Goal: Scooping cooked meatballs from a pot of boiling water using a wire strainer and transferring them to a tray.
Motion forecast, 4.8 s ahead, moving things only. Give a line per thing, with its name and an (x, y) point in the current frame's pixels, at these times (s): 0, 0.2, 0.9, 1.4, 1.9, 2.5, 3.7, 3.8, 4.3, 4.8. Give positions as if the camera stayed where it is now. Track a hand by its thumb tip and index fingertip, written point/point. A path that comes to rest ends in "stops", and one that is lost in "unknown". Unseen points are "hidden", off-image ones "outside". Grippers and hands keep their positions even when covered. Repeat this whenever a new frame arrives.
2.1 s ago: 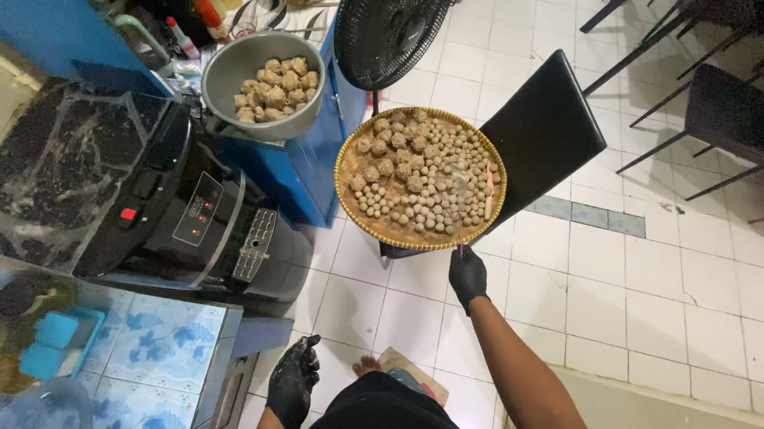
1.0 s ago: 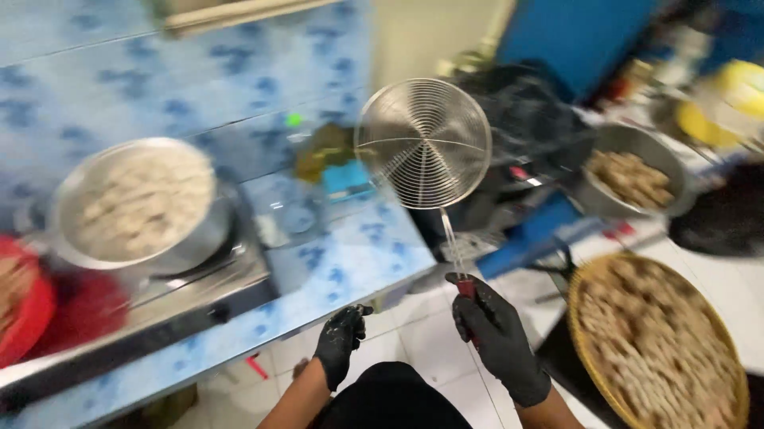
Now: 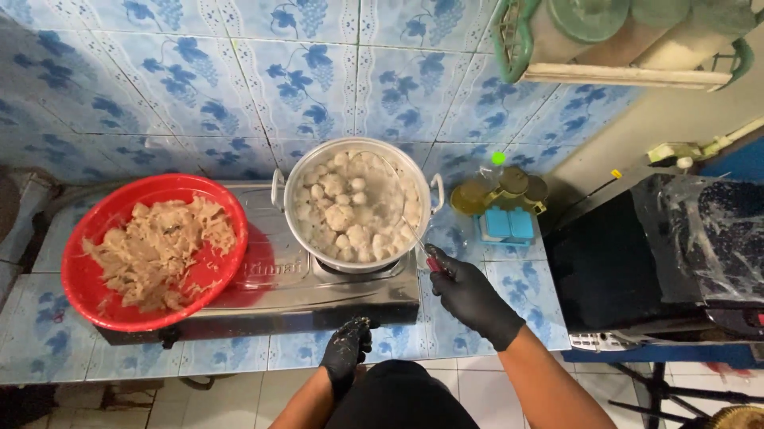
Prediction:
wire strainer with red handle: (380, 198) (378, 197) (397, 157) (361, 191) (362, 193) (364, 188) (367, 198) (361, 203) (369, 201) (351, 206)
right hand: (435, 274)/(428, 244) (442, 277)/(432, 247) (454, 278)/(451, 243) (417, 276)/(410, 245) (431, 276)/(421, 249) (431, 291)/(425, 255) (437, 285)/(426, 259) (435, 295)/(426, 265) (436, 296)/(426, 267) (420, 300)/(412, 269)

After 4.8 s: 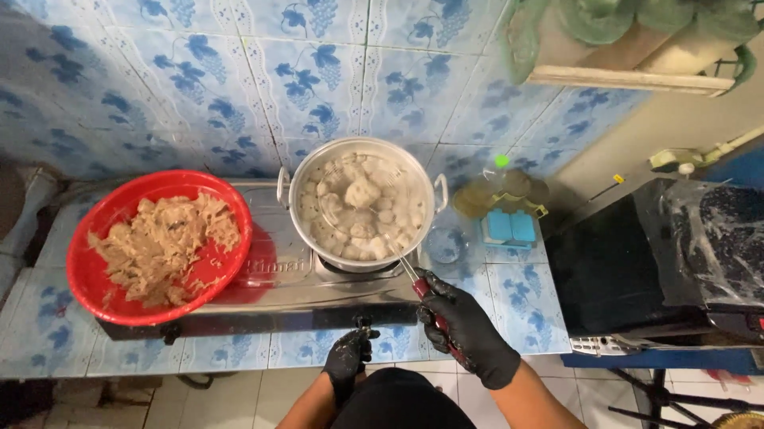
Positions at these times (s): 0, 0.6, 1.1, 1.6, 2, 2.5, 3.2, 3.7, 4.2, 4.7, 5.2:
wire strainer with red handle: (357, 204) (374, 195) (446, 220) (681, 351) outside outside outside outside outside outside outside
large lumpy meatball: (362, 193) (371, 195) (431, 214) (666, 341) outside outside outside outside outside outside outside
left hand: (368, 330)/(378, 334) (373, 330)/(384, 333) (409, 344)/(418, 352) (499, 390)/(504, 398) outside outside (523, 428)/outside (520, 425)/outside (509, 420)/(502, 426) (510, 422)/(505, 428) (505, 422)/(495, 427)
right hand: (424, 298)/(416, 267) (438, 297)/(427, 271) (506, 349)/(488, 314) outside outside outside outside outside outside outside outside

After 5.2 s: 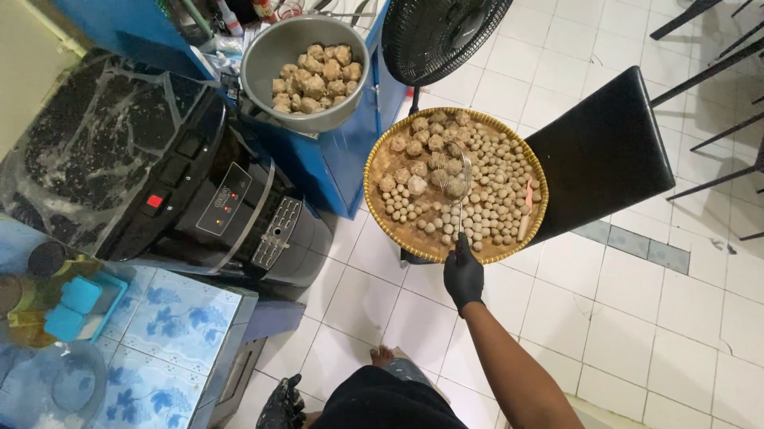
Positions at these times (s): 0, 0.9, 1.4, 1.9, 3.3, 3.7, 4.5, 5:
wire strainer with red handle: (457, 179) (430, 174) (435, 209) (434, 212) outside outside outside outside
large lumpy meatball: (417, 185) (420, 180) (420, 166) (420, 166) hidden hidden hidden hidden
left hand: (283, 378)/(296, 378) (285, 378)/(299, 376) (288, 373)/(302, 371) (288, 374)/(303, 370) outside outside outside outside
right hand: (454, 253)/(462, 233) (448, 249)/(452, 228) (461, 273)/(460, 253) (458, 281)/(458, 256) outside outside outside outside

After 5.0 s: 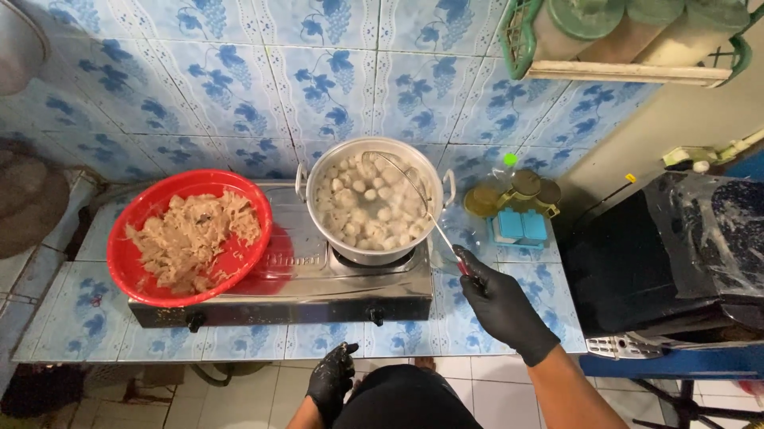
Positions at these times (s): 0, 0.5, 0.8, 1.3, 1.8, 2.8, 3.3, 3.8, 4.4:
wire strainer with red handle: (394, 185) (383, 201) (392, 202) (392, 200) (387, 186) (396, 202) (431, 216) (583, 265) outside
large lumpy meatball: hidden hidden (380, 227) (397, 193) (387, 176) (391, 209) (414, 224) (562, 269) outside
left hand: (343, 345)/(359, 345) (341, 345)/(357, 344) (339, 344)/(354, 345) (347, 343)/(361, 344) (343, 346)/(358, 348) (344, 348)/(358, 351) (357, 358)/(372, 359) (413, 358)/(421, 365) outside
right hand: (463, 280)/(452, 248) (446, 280)/(439, 255) (453, 276)/(448, 253) (455, 285)/(442, 263) (457, 281)/(443, 257) (453, 296)/(441, 271) (486, 331)/(470, 300) (623, 416)/(601, 373) outside

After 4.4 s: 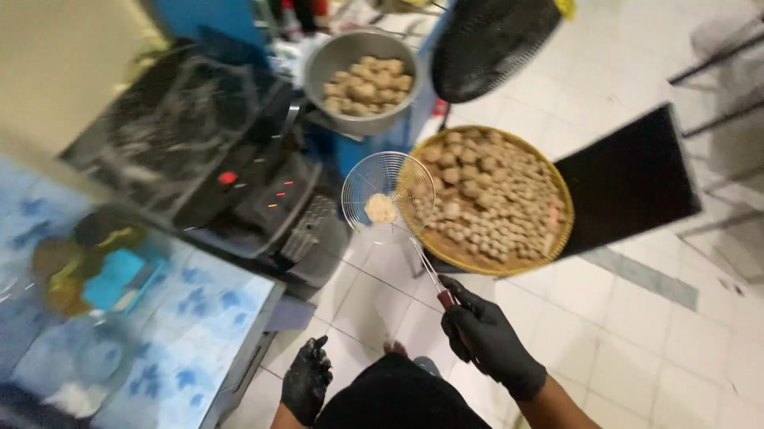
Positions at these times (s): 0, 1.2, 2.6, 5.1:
wire strainer with red handle: (388, 197) (538, 195) (547, 185) outside
large lumpy meatball: (380, 209) (530, 196) (460, 206) hidden
left hand: (310, 341)/(324, 338) (326, 331)/(338, 331) (321, 346)/(334, 344) outside
right hand: (450, 308)/(437, 278) (531, 246)/(526, 239) (521, 253)/(532, 236) outside

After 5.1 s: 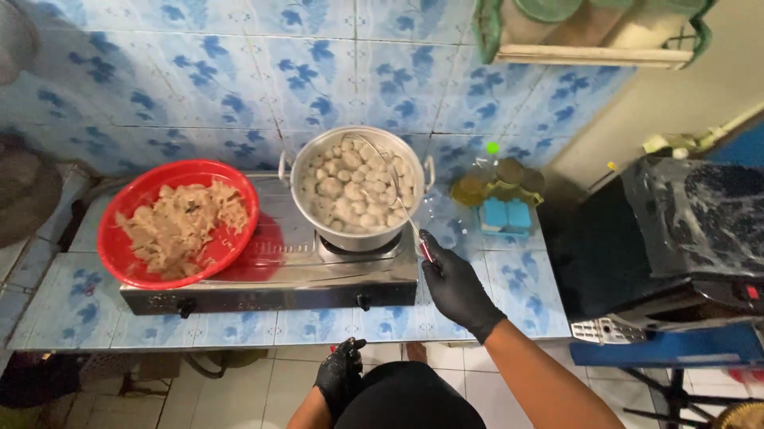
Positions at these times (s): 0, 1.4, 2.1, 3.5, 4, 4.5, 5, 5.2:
wire strainer with red handle: (374, 170) (362, 165) (357, 170) (374, 148) (356, 170) (353, 174) (367, 174) (366, 179)
large lumpy meatball: hidden hidden hidden hidden hidden (334, 188) (350, 186) (347, 197)
left hand: (351, 338)/(365, 341) (345, 334)/(361, 336) (378, 295)/(382, 293) (348, 272)/(353, 284) (332, 254)/(331, 264) (333, 268)/(340, 270) (326, 260)/(338, 243) (328, 261)/(335, 243)
right hand: (424, 263)/(421, 230) (416, 240)/(410, 212) (414, 235)/(405, 211) (437, 252)/(434, 221) (398, 252)/(401, 226) (400, 253)/(399, 237) (410, 264)/(412, 244) (413, 277)/(414, 251)

